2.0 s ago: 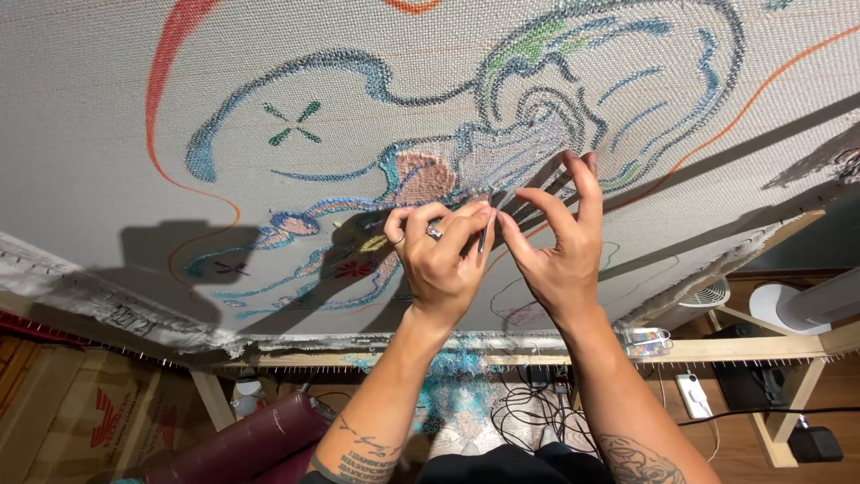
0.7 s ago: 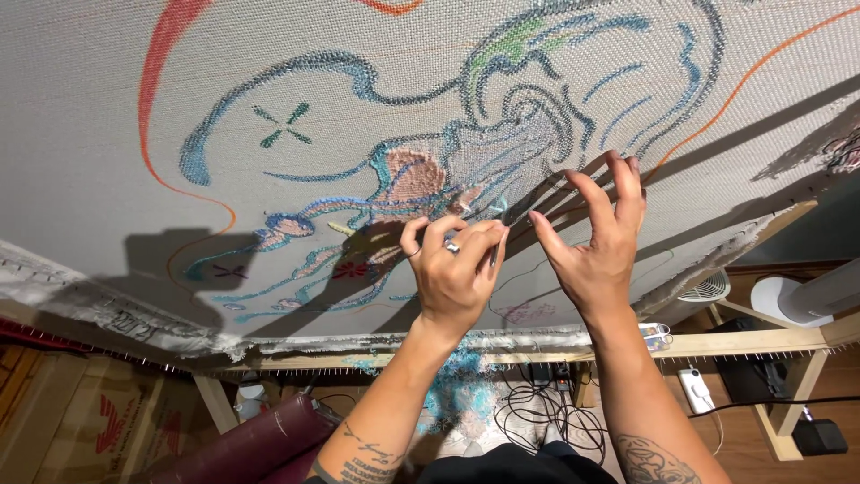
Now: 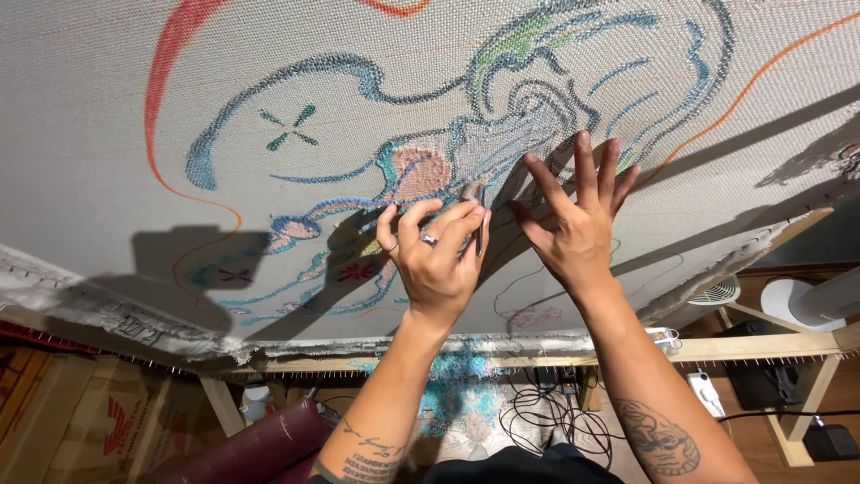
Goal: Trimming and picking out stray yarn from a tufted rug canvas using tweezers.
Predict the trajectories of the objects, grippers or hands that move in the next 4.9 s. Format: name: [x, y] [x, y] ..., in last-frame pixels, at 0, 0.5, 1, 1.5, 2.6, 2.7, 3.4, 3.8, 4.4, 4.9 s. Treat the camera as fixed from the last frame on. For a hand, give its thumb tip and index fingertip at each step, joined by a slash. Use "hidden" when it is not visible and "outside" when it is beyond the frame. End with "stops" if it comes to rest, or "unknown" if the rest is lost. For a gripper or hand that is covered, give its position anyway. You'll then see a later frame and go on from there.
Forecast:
metal tweezers: [480, 226] [485, 210] [488, 216] [492, 227] [500, 234] [500, 234] [494, 219] stops
left hand: [483, 211]/[482, 218] [491, 194]/[490, 204] [490, 203]/[492, 207] [493, 203]/[497, 216] [507, 212]/[504, 223] [505, 214]/[502, 223] [497, 199]/[496, 211] [487, 204]/[491, 211] stops

